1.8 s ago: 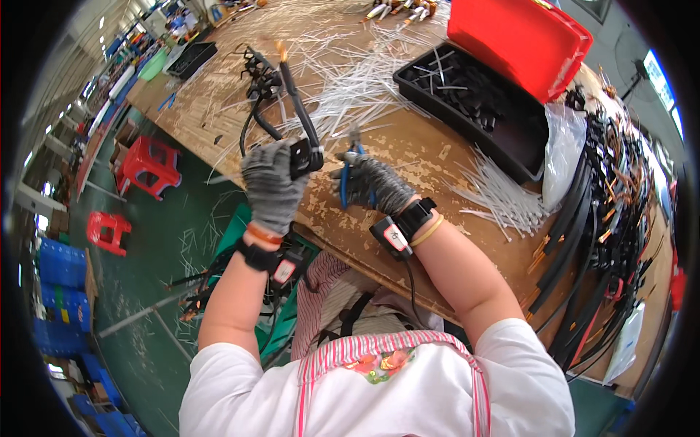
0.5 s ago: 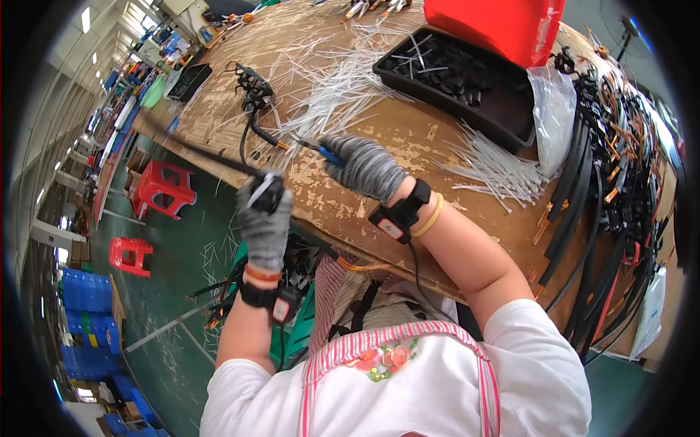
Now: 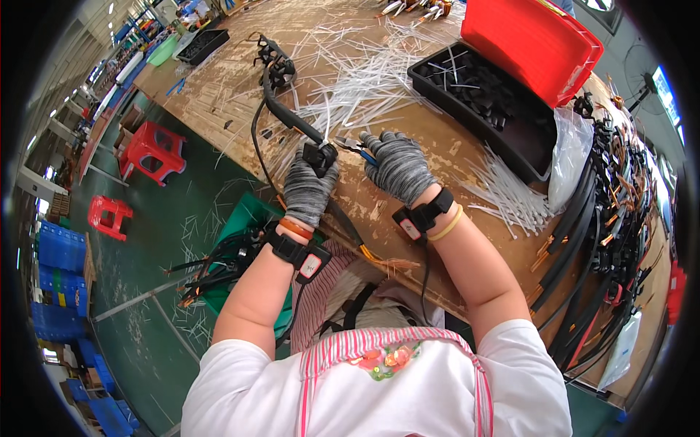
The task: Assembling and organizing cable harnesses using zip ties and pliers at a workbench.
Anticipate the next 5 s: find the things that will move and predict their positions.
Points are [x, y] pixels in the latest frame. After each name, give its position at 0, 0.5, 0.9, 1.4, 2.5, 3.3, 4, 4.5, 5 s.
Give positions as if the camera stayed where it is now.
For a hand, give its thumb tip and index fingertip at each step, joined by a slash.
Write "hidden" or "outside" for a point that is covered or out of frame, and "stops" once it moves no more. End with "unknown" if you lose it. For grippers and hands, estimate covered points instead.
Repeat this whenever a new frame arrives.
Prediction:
blue-handled cutting pliers: [363, 153] [352, 147] [371, 141] [384, 139] [384, 139] [384, 139] [384, 139] [384, 139] [377, 145]
black cable harness with copper ends: [319, 157] [322, 156] [327, 157] [315, 183] [607, 281] [593, 267] hidden hidden hidden
black cable harness with copper ends: [280, 74] [280, 74] [280, 74] [280, 74] [280, 74] [280, 74] [280, 74] [277, 74] [291, 104]
left hand: [335, 166]/[321, 155] [337, 163]/[326, 154] [338, 162]/[326, 151] [338, 186]/[313, 159] [389, 233]/[395, 209] [384, 227]/[387, 205] [386, 226]/[389, 208] [248, 159]/[238, 150] [257, 219]/[247, 197]
right hand: [371, 165]/[366, 137] [354, 159]/[359, 152] [374, 146]/[380, 145] [358, 181]/[334, 151] [596, 287]/[595, 281] [579, 273]/[581, 270] [544, 238]/[547, 231] [420, 183]/[422, 146] [403, 165]/[395, 119]

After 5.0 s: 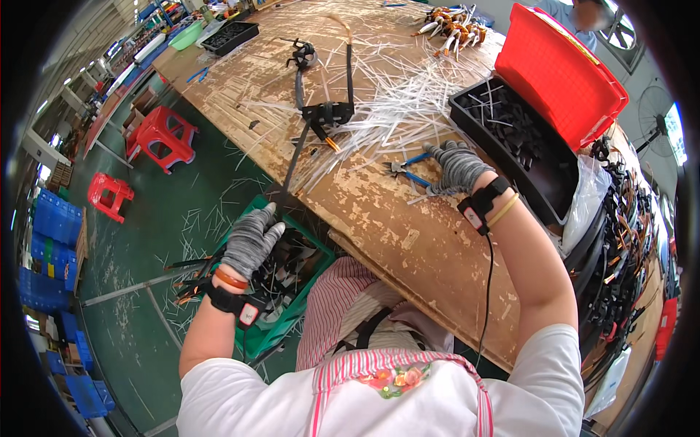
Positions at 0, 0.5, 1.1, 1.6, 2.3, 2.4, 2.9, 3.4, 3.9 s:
blue-handled cutting pliers: [412, 170] [396, 164] [406, 160] [394, 176] [392, 167] [392, 167] [403, 155] [392, 187] [405, 175]
black cable harness with copper ends: [329, 114] [342, 127] [335, 139] [351, 163] [353, 162] [352, 162] [354, 160] [362, 196] [366, 188]
left hand: [278, 228]/[270, 204] [341, 136]/[344, 108] [349, 145]/[343, 129] [368, 176]/[352, 161] [366, 166]/[354, 164] [367, 165]/[355, 164] [361, 161]/[354, 161] [357, 196]/[375, 176] [377, 221]/[363, 185]
right hand: [434, 193]/[431, 146] [403, 186]/[415, 160] [404, 183]/[415, 146] [397, 199]/[406, 161] [393, 185]/[393, 165] [391, 184]/[392, 168] [393, 169]/[393, 166] [389, 184]/[370, 184] [386, 190]/[379, 173]

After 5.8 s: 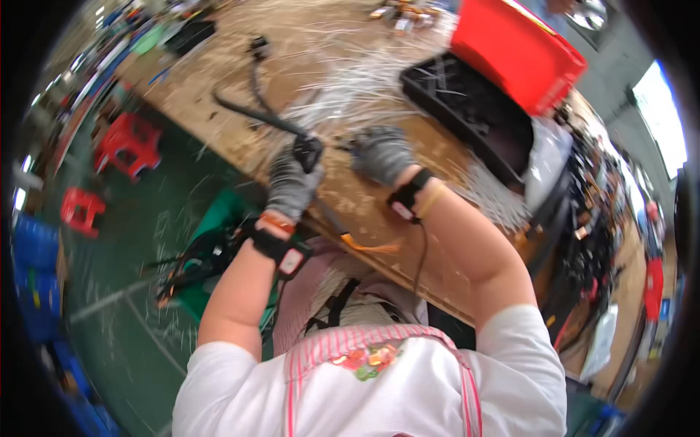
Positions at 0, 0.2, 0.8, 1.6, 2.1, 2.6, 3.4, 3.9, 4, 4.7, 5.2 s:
blue-handled cutting pliers: [352, 144] [328, 141] [358, 148] [358, 148] [358, 148] [358, 148] [358, 148] [358, 148] [358, 148] [350, 159] [399, 109]
black cable harness with copper ends: [307, 151] [292, 159] [483, 269] [642, 308] [601, 309] [598, 308] [610, 316] hidden hidden hidden hidden
left hand: [321, 164]/[314, 151] [301, 170]/[296, 153] [387, 216]/[419, 192] [380, 207]/[395, 182] [373, 221]/[379, 203] [377, 223]/[383, 208] [380, 223]/[385, 206] [380, 222]/[386, 208] [360, 204]/[362, 189] [244, 93]/[253, 99] [268, 80]/[277, 88]
right hand: [361, 156]/[365, 144] [342, 156]/[341, 133] [416, 230]/[419, 213] [641, 319]/[637, 316] [594, 307]/[595, 306] [587, 300]/[600, 301] [513, 222]/[519, 210] [378, 171]/[377, 158] [369, 161]/[372, 134] [367, 176]/[368, 142] [384, 126]/[385, 113]

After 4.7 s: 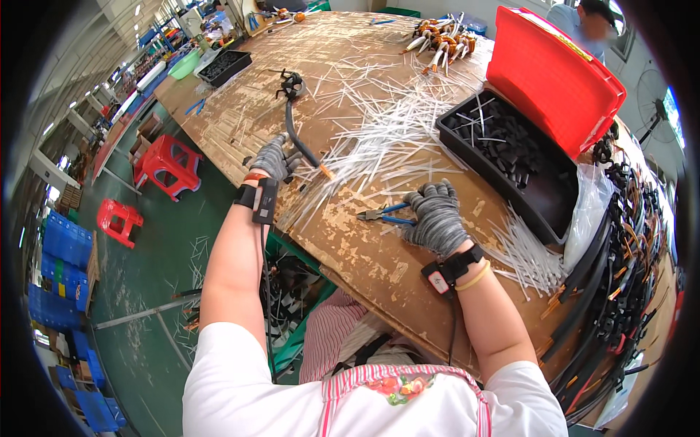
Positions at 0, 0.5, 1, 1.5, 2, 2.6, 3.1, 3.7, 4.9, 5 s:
blue-handled cutting pliers: [389, 214] [442, 162] [446, 166] [448, 167] [476, 157] [470, 157] [473, 160] [434, 166] [370, 176] [365, 175]
black cable harness with copper ends: [291, 84] [293, 86] [313, 113] [296, 132] [296, 132] [296, 132] [297, 131] [291, 128] [337, 170] [336, 170]
pile of white zip tie offcuts: [383, 129] [383, 129] [383, 129] [383, 129] [386, 126] [383, 109] [377, 115] stops
left hand: [280, 134]/[290, 140] [304, 122]/[314, 130] [266, 180]/[279, 177] [376, 272]/[390, 247] [382, 189]/[381, 157] [357, 133]/[343, 110] [340, 130]/[337, 110] [290, 132]/[287, 125] [345, 176]/[337, 168] [338, 177]/[335, 169]
right hand: [406, 233]/[409, 196] [426, 182]/[427, 166] [429, 179]/[430, 170] [432, 179]/[434, 168] [454, 168]/[464, 151] [447, 171]/[457, 154] [451, 170]/[456, 159] [418, 181]/[440, 145] [373, 200]/[378, 162] [369, 198]/[371, 161]

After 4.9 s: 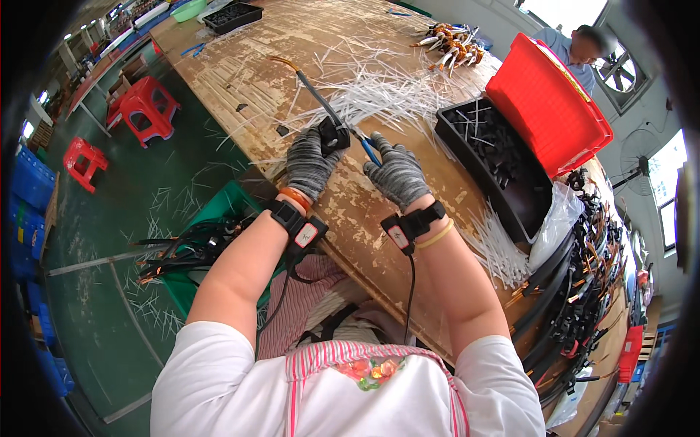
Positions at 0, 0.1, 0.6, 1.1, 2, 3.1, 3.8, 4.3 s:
blue-handled cutting pliers: [367, 146] [363, 145] [381, 154] [377, 167] [353, 175] [373, 152] [392, 160] [392, 160]
black cable harness with copper ends: [334, 135] [332, 135] [337, 135] [372, 191] [317, 185] [320, 169] [345, 179] [610, 307]
left hand: [341, 143]/[333, 133] [332, 142]/[330, 134] [340, 148]/[331, 135] [353, 174]/[370, 159] [334, 200]/[322, 185] [325, 183]/[315, 165] [328, 203]/[335, 177] [379, 201]/[381, 152]
right hand: [367, 169]/[378, 136] [363, 167]/[371, 133] [383, 157]/[371, 157] [385, 162]/[366, 166] [345, 193]/[348, 165] [374, 160]/[376, 154] [353, 207]/[351, 183] [581, 311]/[578, 306]

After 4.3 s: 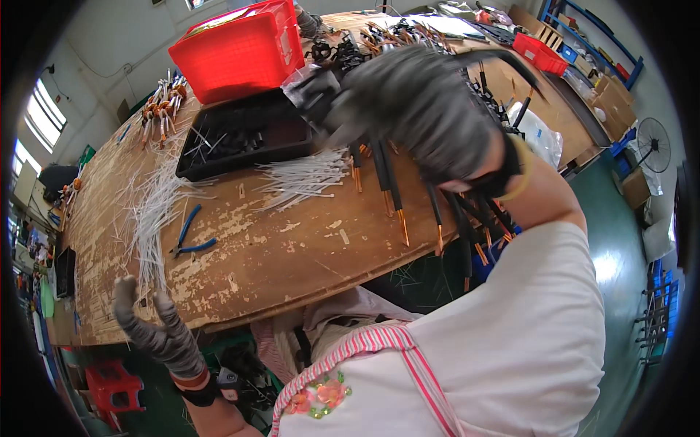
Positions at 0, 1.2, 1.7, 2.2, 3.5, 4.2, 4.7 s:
black cable harness with copper ends: [323, 96] [478, 136] hidden hidden hidden hidden hidden
bunch of black cable harnesses: [217, 408] [217, 408] [217, 408] [217, 408] [208, 402] [200, 408] [233, 403]
left hand: [160, 294]/[128, 281] [233, 277]/[222, 265] [230, 326]/[215, 319] [281, 414]/[281, 416] [225, 406]/[223, 405] [249, 405]/[246, 405] [269, 417]/[268, 418]
right hand: [337, 131]/[339, 130] [470, 156]/[462, 149] [364, 146]/[352, 142] [249, 314]/[212, 308] [243, 317]/[209, 303] stops

